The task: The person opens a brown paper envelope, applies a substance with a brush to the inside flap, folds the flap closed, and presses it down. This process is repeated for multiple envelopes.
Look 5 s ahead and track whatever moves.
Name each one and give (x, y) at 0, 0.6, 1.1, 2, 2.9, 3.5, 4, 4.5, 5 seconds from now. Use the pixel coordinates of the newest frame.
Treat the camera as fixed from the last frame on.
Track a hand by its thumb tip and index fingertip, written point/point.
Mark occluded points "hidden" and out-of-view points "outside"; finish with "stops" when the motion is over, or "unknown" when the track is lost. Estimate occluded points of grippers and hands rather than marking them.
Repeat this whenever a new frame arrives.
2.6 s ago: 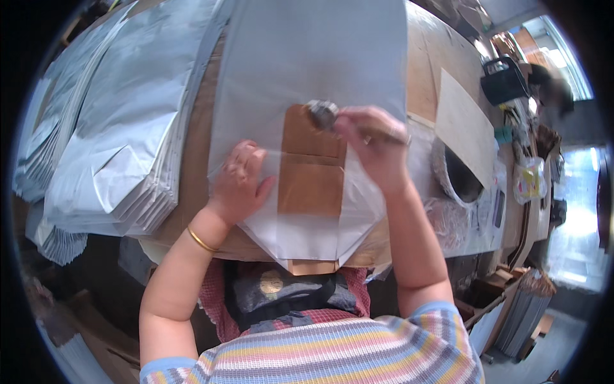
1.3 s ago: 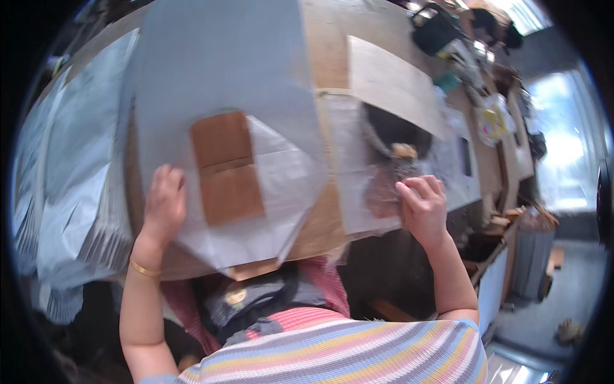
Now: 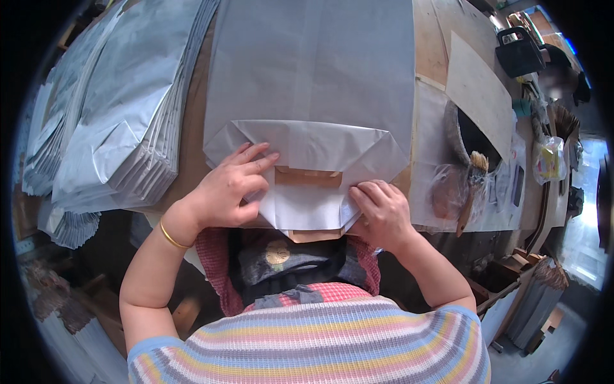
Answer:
white paper bag with brown lining: (309, 101) (311, 85) (312, 99) (308, 82) (142, 26) (133, 76) stops
white paper bag with brown lining: hidden hidden hidden hidden (277, 35) (277, 35) (309, 69) stops
left hand: (253, 203)/(262, 187) (257, 181)/(251, 177) (275, 139)/(254, 141) (287, 193)/(281, 137) (111, 114)/(115, 86) (111, 184)/(111, 148) (236, 141)/(235, 135) (296, 197)/(290, 138) (274, 198)/(257, 142)
right hand: (360, 218)/(357, 191) (368, 175)/(372, 172) (347, 151)/(363, 152) (301, 191)/(306, 143) (353, 159)/(350, 150) (379, 160)/(385, 133) (383, 135)/(380, 129) (309, 194)/(305, 137) (347, 189)/(364, 133)

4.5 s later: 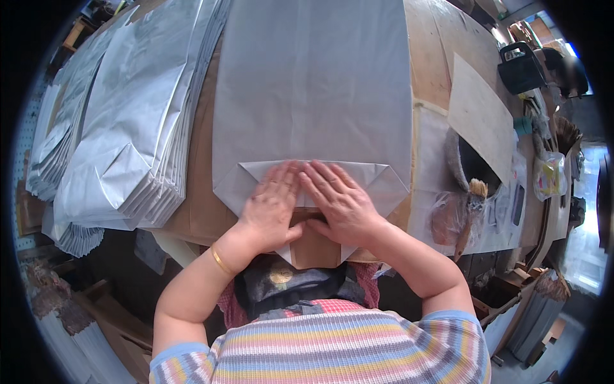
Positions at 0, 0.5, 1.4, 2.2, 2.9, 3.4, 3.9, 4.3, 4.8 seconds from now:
white paper bag with brown lining: (312, 110) (315, 110) (354, 134) (327, 130) (303, 133) (311, 117) (310, 123) (306, 127) (304, 124)
left hand: (300, 222)/(296, 165) (279, 222)/(264, 169) (283, 154)/(276, 133) (273, 132)/(285, 126) (282, 134)/(290, 132) (314, 149)/(324, 143) (324, 156)/(323, 153) (325, 156)/(322, 154) (330, 157)/(329, 154)
right hand: (313, 220)/(310, 167) (350, 216)/(368, 162) (365, 154)/(364, 142) (300, 188)/(300, 187) (353, 155)/(359, 137) (370, 141)/(365, 134) (338, 164)/(337, 162) (337, 165)/(337, 161) (338, 166)/(345, 167)

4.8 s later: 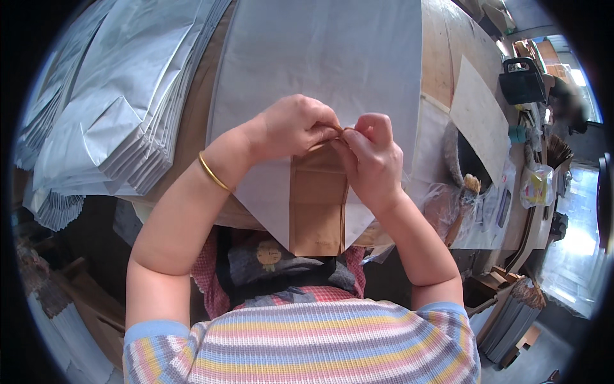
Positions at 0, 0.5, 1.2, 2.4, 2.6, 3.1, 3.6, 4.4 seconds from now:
wooden-handled glue brush: (463, 207) (463, 207) (463, 207) (463, 207) (461, 212) (488, 176) (503, 183) (415, 168)
white paper bag with brown lining: (319, 88) (319, 91) (319, 93) (341, 77) (330, 78) (335, 76) (330, 76) (320, 91)
left hand: (332, 132)/(331, 129) (318, 130)/(314, 132) (300, 197)/(298, 189) (287, 143)/(282, 140) (279, 152)/(271, 140) (260, 190)/(268, 151) (259, 192)/(262, 175) (275, 154)/(272, 156)
right hand: (339, 142)/(347, 144) (341, 153)/(343, 151) (355, 195)/(344, 173) (380, 191)/(386, 185) (457, 233)/(456, 211) (486, 168)/(483, 169) (518, 181)/(510, 181) (415, 163)/(412, 155)

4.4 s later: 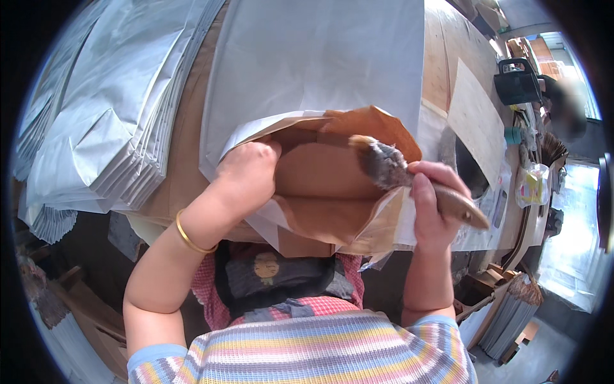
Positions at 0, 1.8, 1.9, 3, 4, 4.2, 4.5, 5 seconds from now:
wooden-handled glue brush: (414, 180) (361, 118) (359, 119) (354, 121) (340, 204) (360, 229) (359, 186) (351, 181)
white paper bag with brown lining: (315, 98) (317, 91) (316, 91) (325, 87) (320, 89) stops
left hand: (270, 164)/(266, 166) (277, 154)/(273, 111) (278, 165)/(272, 122) (269, 189)/(275, 184) (283, 157)/(283, 151) (284, 150)/(279, 149) (284, 148)/(278, 147) (281, 138)/(270, 133)
right hand: (414, 174)/(411, 166) (388, 127)/(364, 109) (388, 127)/(364, 109) (383, 126)/(360, 110) (337, 228)/(334, 225) (358, 235)/(356, 220) (351, 184)/(350, 176) (342, 173)/(343, 172)

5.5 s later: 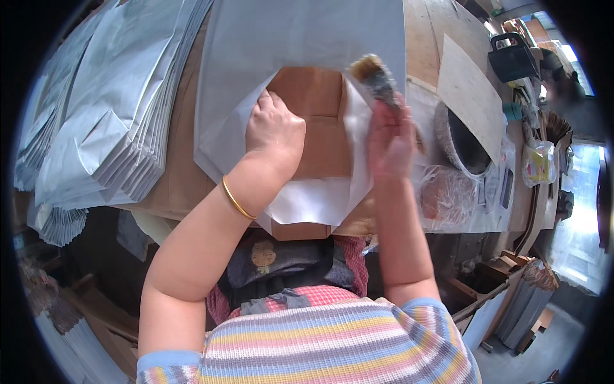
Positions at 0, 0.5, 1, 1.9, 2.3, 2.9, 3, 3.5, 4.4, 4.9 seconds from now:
wooden-handled glue brush: (387, 96) (341, 99) (349, 201) (297, 222) (360, 233) (369, 92) (370, 78) (305, 101) (456, 188) (460, 186)
white paper bag with brown lining: (302, 72) (299, 82) (300, 76) (294, 78) (296, 85) (300, 76) stops
left hand: (272, 130)/(271, 124) (264, 142)/(245, 105) (271, 156)/(267, 114) (268, 139)/(270, 118) (263, 138)/(269, 115) (260, 144)/(270, 120) (260, 145)/(269, 121) (267, 147)/(258, 130) (248, 143)/(244, 129) (229, 127)/(223, 130)
right hand: (405, 110)/(390, 95) (373, 108)/(351, 93) (351, 198)/(342, 186) (301, 233)/(288, 222) (348, 244)/(344, 231) (360, 88)/(361, 89) (356, 77)/(358, 76) (285, 109)/(283, 102) (452, 209)/(454, 192) (371, 130)/(374, 130)

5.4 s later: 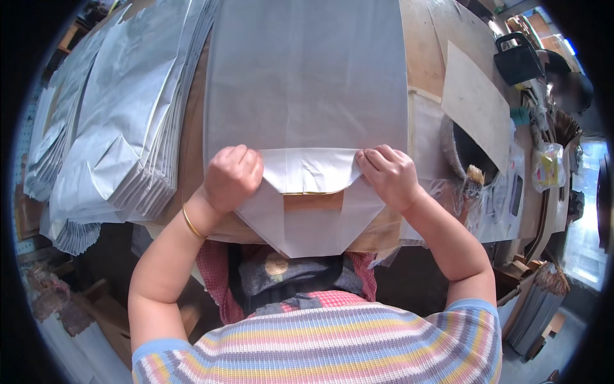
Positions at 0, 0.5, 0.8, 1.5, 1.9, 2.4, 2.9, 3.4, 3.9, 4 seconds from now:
white paper bag with brown lining: (307, 104) (305, 111) (307, 113) (308, 109) (309, 113) (307, 97) (305, 81) (177, 39) (122, 93) (132, 92)
left hand: (252, 162)/(254, 153) (263, 211)/(278, 198) (263, 238)/(272, 218) (269, 178)/(261, 180) (284, 156)/(261, 159) (293, 205)/(283, 150) (308, 196)/(310, 158) (174, 125)/(173, 104) (85, 189)/(93, 169) (91, 205)/(92, 168)
right hand: (371, 170)/(362, 155) (386, 213)/(368, 191) (358, 225)/(363, 208) (358, 180)/(365, 178) (342, 158)/(363, 166) (308, 202)/(320, 155) (388, 198)/(400, 176) (344, 199)/(338, 190) (343, 197)/(338, 189) (368, 193)/(369, 172)

